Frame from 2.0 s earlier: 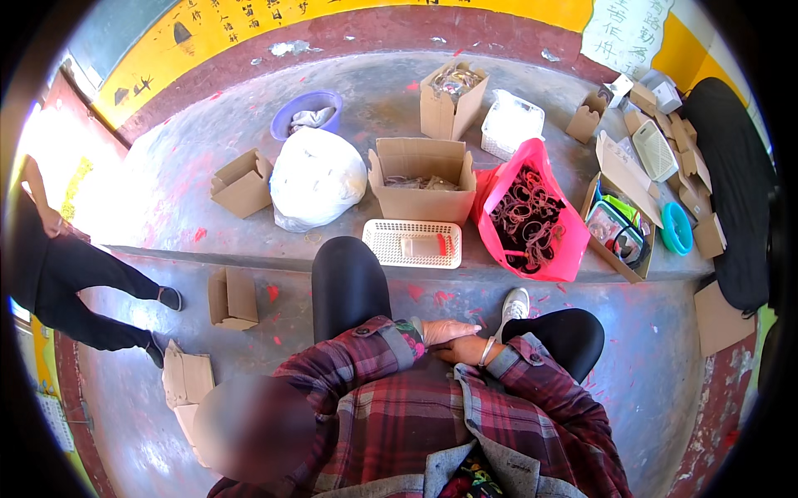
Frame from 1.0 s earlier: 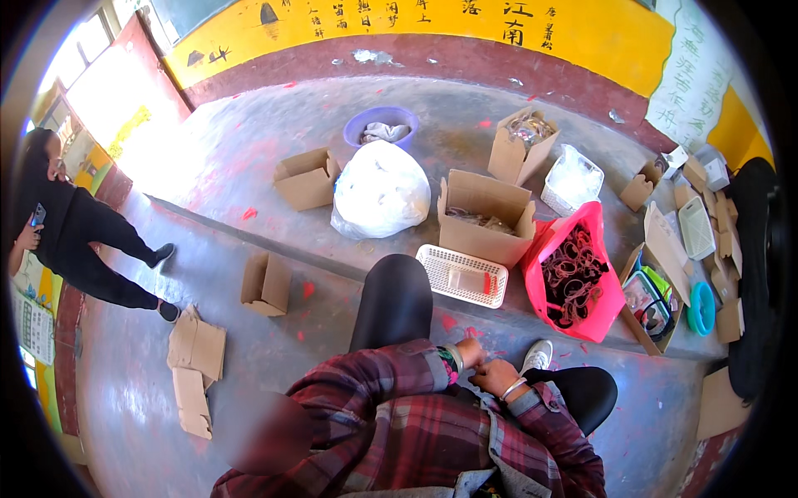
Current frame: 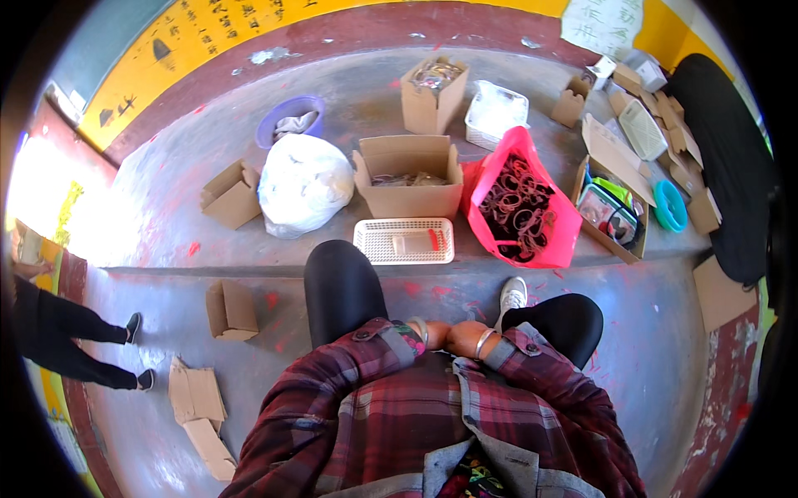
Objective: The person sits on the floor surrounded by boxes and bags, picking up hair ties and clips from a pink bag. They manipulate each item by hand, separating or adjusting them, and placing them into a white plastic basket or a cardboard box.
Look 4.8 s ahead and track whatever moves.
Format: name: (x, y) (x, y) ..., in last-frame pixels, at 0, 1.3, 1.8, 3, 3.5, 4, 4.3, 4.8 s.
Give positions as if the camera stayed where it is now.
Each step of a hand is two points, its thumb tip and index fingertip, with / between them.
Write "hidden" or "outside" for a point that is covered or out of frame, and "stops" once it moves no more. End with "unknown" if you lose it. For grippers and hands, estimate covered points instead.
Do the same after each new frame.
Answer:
small clear plastic bag with red strip: hidden hidden hidden (430, 259) (433, 257) (431, 256) (432, 255) (436, 234)
left hand: (455, 346)/(453, 344) (442, 334)/(440, 331) (416, 245)/(410, 243) (421, 253)/(416, 248) (424, 254)/(417, 249) (420, 247)/(418, 247) (421, 246)/(419, 245) (427, 234)/(425, 235)

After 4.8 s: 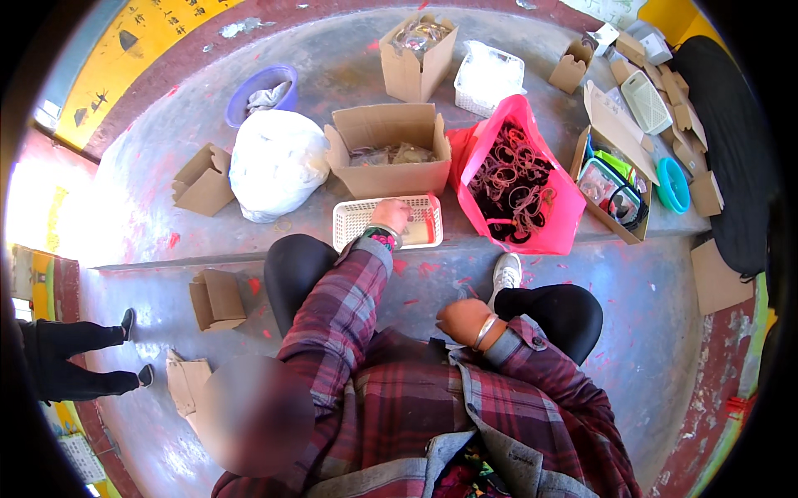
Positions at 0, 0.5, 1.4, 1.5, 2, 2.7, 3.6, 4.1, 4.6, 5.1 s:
small clear plastic bag with red strip: (421, 209) (430, 239) (446, 250) (446, 250) (450, 244) (440, 245) (452, 242) stops
left hand: (411, 210)/(409, 211) (434, 246)/(439, 245) (439, 255)/(444, 257) (438, 253)/(442, 256) (436, 252)/(443, 255) (440, 255)/(451, 254) (441, 258)/(445, 261) stops
right hand: (441, 324)/(447, 323) (463, 256)/(457, 255) (455, 265)/(451, 266) (454, 266)/(451, 267) (457, 264)/(456, 267) (449, 275)/(457, 265) (462, 268)/(464, 271) (460, 271)/(464, 273) (460, 266)/(462, 264) (458, 268)/(459, 265)

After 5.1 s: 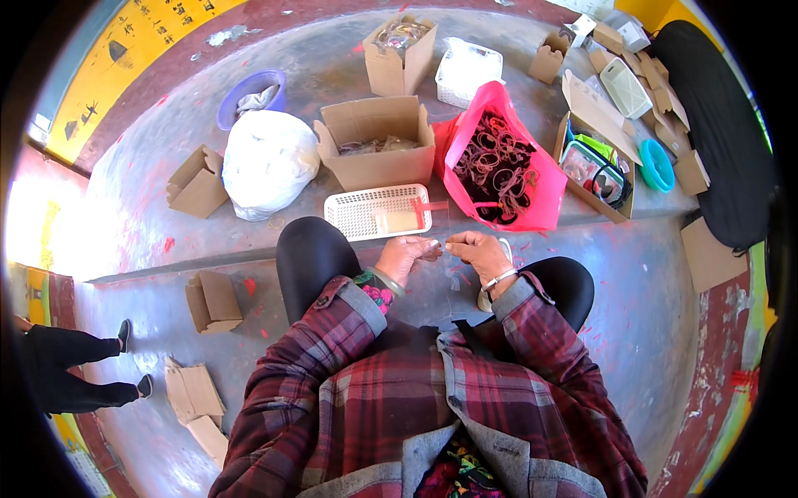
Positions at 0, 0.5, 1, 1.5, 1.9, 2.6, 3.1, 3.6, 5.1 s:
small clear plastic bag with red strip: (435, 224) (440, 229) (441, 235) (444, 228) (442, 226) (440, 229) (441, 228) (436, 230) (439, 252)

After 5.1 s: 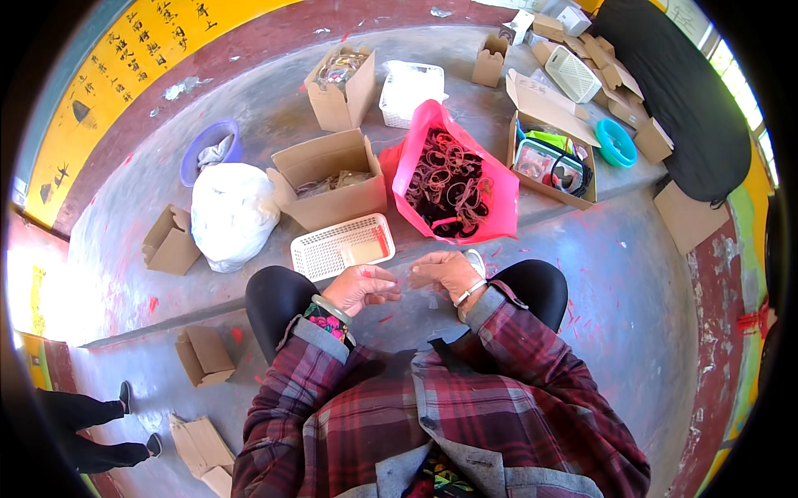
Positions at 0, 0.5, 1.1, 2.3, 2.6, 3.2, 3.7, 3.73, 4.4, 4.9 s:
small clear plastic bag with red strip: (401, 278) (403, 279) hidden (401, 287) (399, 298) (410, 312) (407, 308) (407, 307) (411, 308) (410, 294)
left hand: (390, 283)/(393, 280) (388, 285)/(392, 283) (396, 297)/(393, 295) (404, 295)/(402, 282) (408, 311)/(414, 294) (418, 328)/(414, 312) (404, 321)/(407, 309) (405, 320)/(408, 309) (425, 313)/(428, 306) (426, 315)/(430, 306)
right hand: (416, 266)/(414, 267) (417, 270)/(417, 272) (401, 312)/(390, 293) (410, 297)/(411, 294) (404, 299)/(403, 296) (410, 317)/(409, 319) (415, 303)/(415, 306) (415, 304)/(415, 306) stops

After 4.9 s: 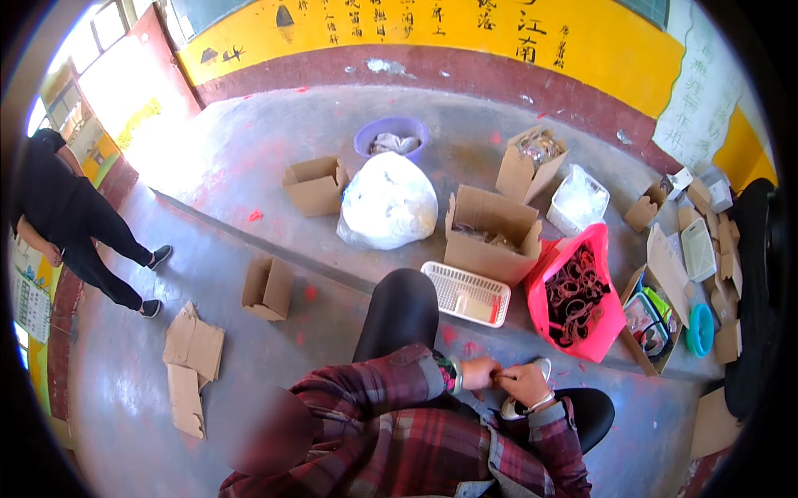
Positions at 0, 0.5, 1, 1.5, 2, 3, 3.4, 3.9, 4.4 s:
small clear plastic bag with red strip: (500, 363) (509, 350) (518, 337) (521, 332) (506, 326) (501, 346) stops
left hand: (497, 387)/(502, 381) (499, 382)/(504, 374) (514, 340)/(516, 336) (516, 329)/(522, 326) (503, 323)/(508, 324) (494, 342)/(504, 340) stops
right hand: (499, 378)/(497, 378) (502, 373)/(500, 376) (525, 342)/(520, 334) (522, 337)/(523, 339) (506, 347)/(505, 339) (576, 285)/(570, 278) (575, 292)/(574, 287) (578, 286)/(576, 281) (568, 295)/(571, 291)

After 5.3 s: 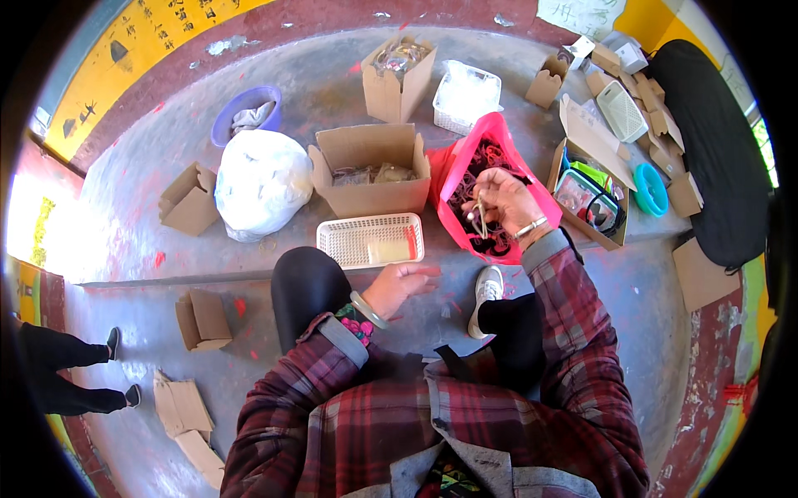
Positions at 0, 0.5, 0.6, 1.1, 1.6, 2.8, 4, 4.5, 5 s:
small clear plastic bag with red strip: (436, 280) (440, 276) (438, 276) (427, 274) (422, 275) (428, 278) (407, 249) (415, 251) (419, 253)
tan hair tie with bead: (479, 213) (440, 259) (441, 259) (451, 246) (431, 268) (434, 283) (407, 249) (415, 251) (418, 254)
left hand: (425, 278)/(437, 273) (422, 278)/(435, 272) (421, 278)/(434, 272) (415, 274)/(424, 267) (428, 282)/(434, 272) (427, 273)/(428, 251) (388, 234)/(402, 228) (394, 235)/(410, 232) (398, 239)/(415, 231)
right hand: (482, 190)/(482, 182) (441, 246)/(433, 239) (437, 259)/(433, 254) (452, 246)/(450, 243) (434, 278)/(430, 268) (443, 299)/(432, 289) (437, 246)/(437, 223) (438, 251)/(433, 241) (441, 254)/(431, 244)

